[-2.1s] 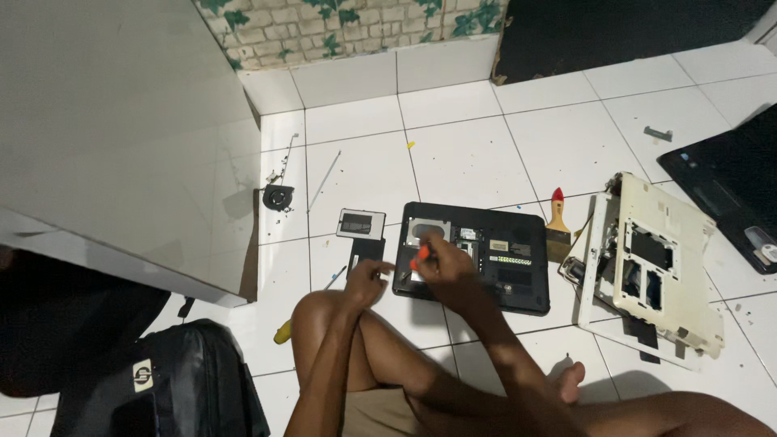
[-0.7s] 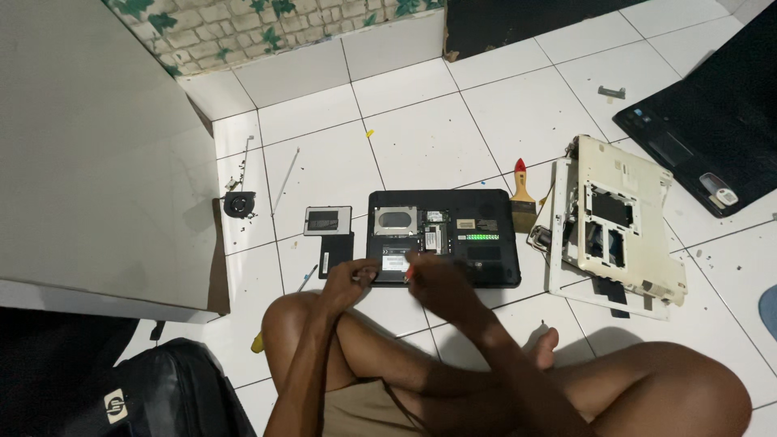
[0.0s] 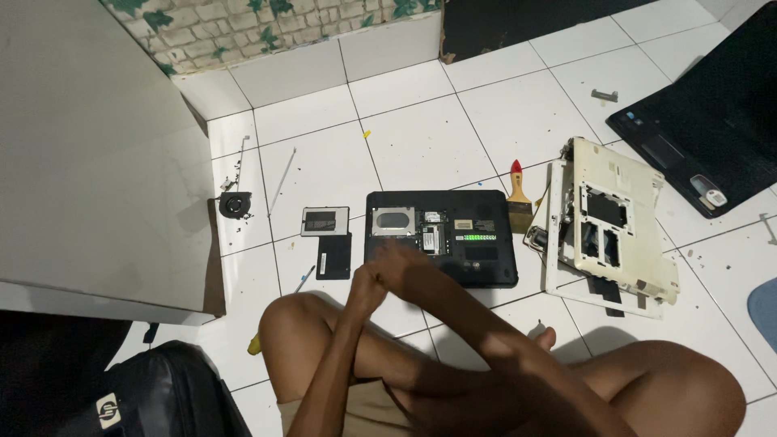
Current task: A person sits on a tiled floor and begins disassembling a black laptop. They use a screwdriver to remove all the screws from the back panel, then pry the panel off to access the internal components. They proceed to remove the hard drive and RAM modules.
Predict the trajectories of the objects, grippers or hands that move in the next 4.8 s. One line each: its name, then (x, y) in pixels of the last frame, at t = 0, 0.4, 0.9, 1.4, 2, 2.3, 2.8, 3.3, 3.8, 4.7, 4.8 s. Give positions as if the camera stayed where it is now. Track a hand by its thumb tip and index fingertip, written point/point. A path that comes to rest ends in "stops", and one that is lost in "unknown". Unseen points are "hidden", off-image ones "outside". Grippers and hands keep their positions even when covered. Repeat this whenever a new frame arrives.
orange-handled screwdriver: (400, 270) (395, 270) (392, 266) (395, 265) (404, 273) (427, 257) (450, 260) (401, 275) (396, 271) stops
left hand: (386, 274)/(386, 285) (391, 276)/(390, 287) (393, 276)/(395, 282) (401, 276)/(401, 280) (403, 278)/(404, 277) (386, 278)/(398, 266) (384, 274)/(392, 274) (390, 276)/(397, 274) (399, 275)/(396, 282) (385, 274)/(393, 271) (385, 274)/(393, 272)
right hand: (378, 269)/(387, 269) (387, 274)/(391, 273) (388, 282)/(386, 263) (398, 273)/(398, 271) (399, 279)/(395, 262) (423, 263)/(424, 251) (450, 262)/(454, 245) (400, 278)/(402, 273) (384, 271)/(394, 266) (405, 275)/(395, 261) (403, 275)/(392, 260)

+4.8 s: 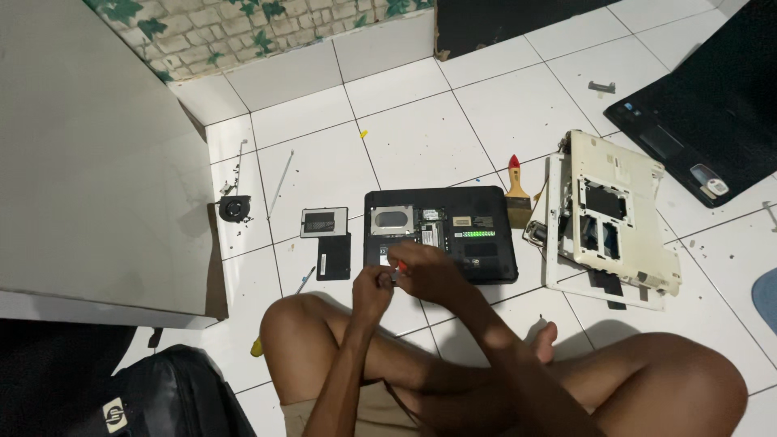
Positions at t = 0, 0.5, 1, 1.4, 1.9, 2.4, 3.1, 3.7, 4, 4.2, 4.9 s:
orange-handled screwdriver: (399, 267) (429, 254) (449, 259) (422, 272) (418, 270) (415, 268) (423, 266) (425, 260) (431, 263) (450, 251) (483, 254)
left hand: (385, 274)/(393, 271) (405, 282)/(407, 277) (400, 273)/(403, 263) (399, 281)/(405, 271) (402, 285)/(412, 279) (412, 272)/(418, 273) (417, 267)/(424, 274) (415, 267)/(423, 273) (417, 271)/(428, 265) (411, 282)/(414, 266) (416, 277)/(421, 269)
right hand: (402, 274)/(391, 260) (423, 260)/(426, 248) (443, 262)/(446, 253) (423, 277)/(425, 273) (424, 261)/(427, 264) (414, 277)/(406, 255) (420, 267)/(424, 263) (430, 257)/(437, 262) (426, 264)/(423, 249) (445, 254)/(446, 243) (483, 253)/(489, 244)

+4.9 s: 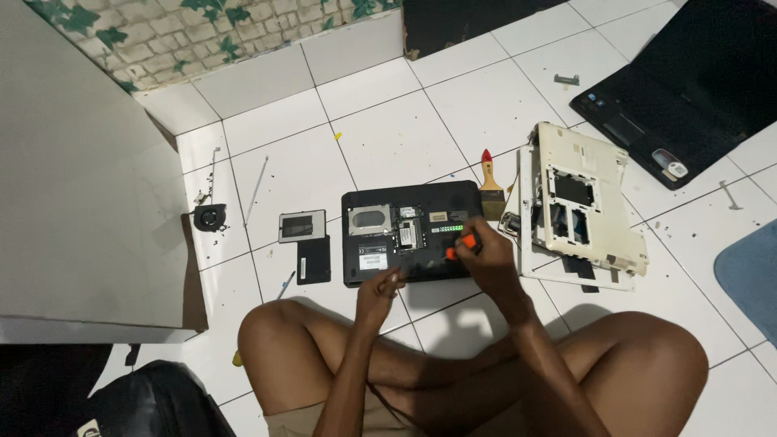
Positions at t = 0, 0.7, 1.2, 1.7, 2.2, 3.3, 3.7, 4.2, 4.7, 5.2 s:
orange-handled screwdriver: (459, 248) (473, 257) (474, 258) (473, 258) (460, 257) (458, 246) (463, 247) (469, 249) (487, 255) (480, 259)
left hand: (396, 275)/(401, 266) (394, 285)/(402, 278) (396, 286)/(404, 281) (393, 285)/(404, 282) (425, 279)/(431, 278) (459, 260)/(449, 270) (468, 259)/(455, 269) (469, 262)/(459, 268) (430, 291)/(433, 278) (414, 277)/(422, 272)
right hand: (459, 247)/(464, 238) (471, 251)/(473, 247) (467, 259)/(472, 250) (466, 258)/(468, 250) (452, 249)/(457, 239) (449, 260)/(450, 231) (462, 248)/(467, 250) (463, 246)/(460, 232) (489, 245)/(495, 237) (481, 243)/(490, 249)

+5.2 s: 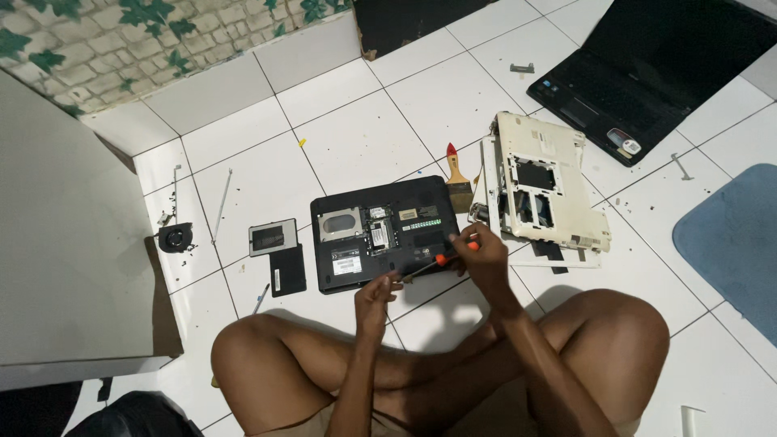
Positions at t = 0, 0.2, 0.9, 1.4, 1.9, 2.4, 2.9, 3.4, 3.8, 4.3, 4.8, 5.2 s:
orange-handled screwdriver: (449, 255) (451, 254) (493, 243) (471, 249) (468, 245) (469, 252) (464, 248) (468, 244) (468, 244) (469, 239) (467, 241) (464, 249)
left hand: (388, 279)/(396, 273) (402, 282)/(400, 265) (408, 294)/(403, 274) (408, 298)/(409, 281) (412, 299)/(414, 287) (415, 299)/(418, 289) (467, 254)/(467, 259) (469, 247)/(461, 264) (471, 257)/(461, 264) (474, 251)/(464, 260) stops
right hand: (449, 238)/(458, 243) (454, 236)/(460, 240) (492, 229)/(500, 229) (461, 247)/(466, 242) (461, 243)/(461, 244) (466, 251)/(469, 237) (467, 242)/(459, 226) (465, 237)/(469, 232) (467, 241)/(469, 234) (480, 237)/(478, 250) (483, 223)/(482, 238) (460, 240)/(466, 243)

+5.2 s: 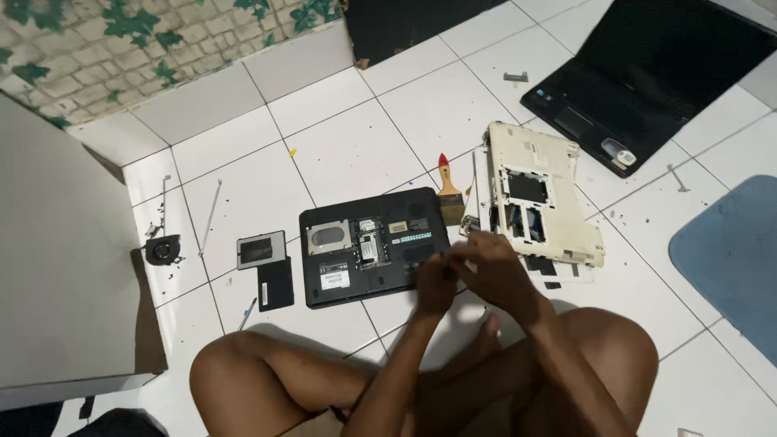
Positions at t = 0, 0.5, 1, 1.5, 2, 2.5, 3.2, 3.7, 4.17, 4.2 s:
orange-handled screwdriver: (452, 263) (469, 253) (471, 250) (451, 259) (423, 274) (417, 267) (425, 269) stops
cream laptop bottom casing: (540, 194) (540, 194) (540, 194) (540, 194) (536, 190) (540, 189) (569, 202) (570, 206) (581, 200) (581, 200)
white laptop frame panel: (486, 222) (486, 222) (486, 222) (486, 222) (486, 222) (483, 204) (528, 227) (548, 243) (564, 248) (564, 248)
left hand: (462, 267)/(458, 272) (453, 274)/(453, 261) (423, 274)/(426, 272) (406, 283)/(410, 280) (390, 298)/(396, 314) (390, 292)/(396, 310) (397, 292)/(400, 310) (396, 293)/(399, 311) (394, 304)/(397, 311) (394, 302)/(397, 312)
right hand: (446, 256)/(452, 260) (467, 254)/(464, 241) (479, 243)/(475, 232) (453, 249)/(452, 245) (467, 222)/(470, 204) (460, 241)/(455, 212) (507, 229)/(493, 217) (476, 221)/(511, 169) (485, 226)/(520, 171) (487, 227)/(522, 171)

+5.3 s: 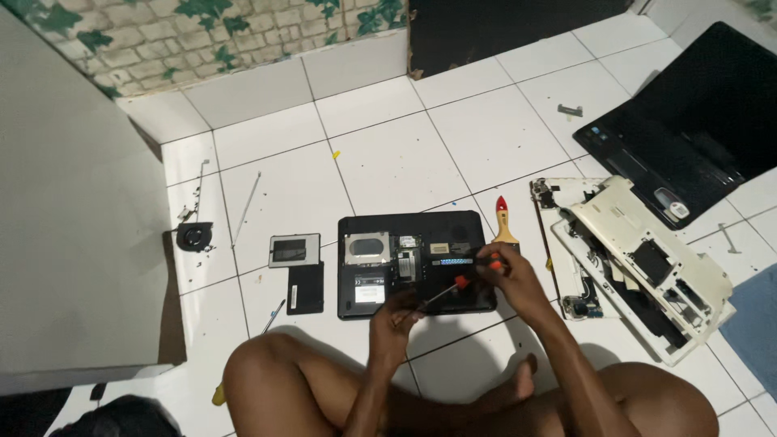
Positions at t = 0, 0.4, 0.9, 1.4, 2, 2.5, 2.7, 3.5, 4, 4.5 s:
orange-handled screwdriver: (466, 279) (461, 287) (460, 290) (524, 264) (517, 250) (492, 235) (494, 237) (496, 247) (491, 243) (489, 251)
left hand: (421, 315)/(416, 291) (412, 323)/(425, 312) (417, 311)/(424, 314) (433, 309)/(426, 283) (422, 328)/(425, 294) (419, 329)/(427, 295) (418, 328)/(427, 295) (418, 326)/(427, 295) (422, 319)/(427, 293) (500, 250)/(496, 261)
right hand: (478, 268)/(479, 262) (474, 280)/(473, 267) (468, 286)/(466, 267) (525, 257)/(530, 249) (522, 244)/(525, 238) (486, 233)/(497, 238) (496, 244)/(496, 237) (499, 252)/(501, 242) (487, 262)/(479, 238) (492, 261)/(482, 238)

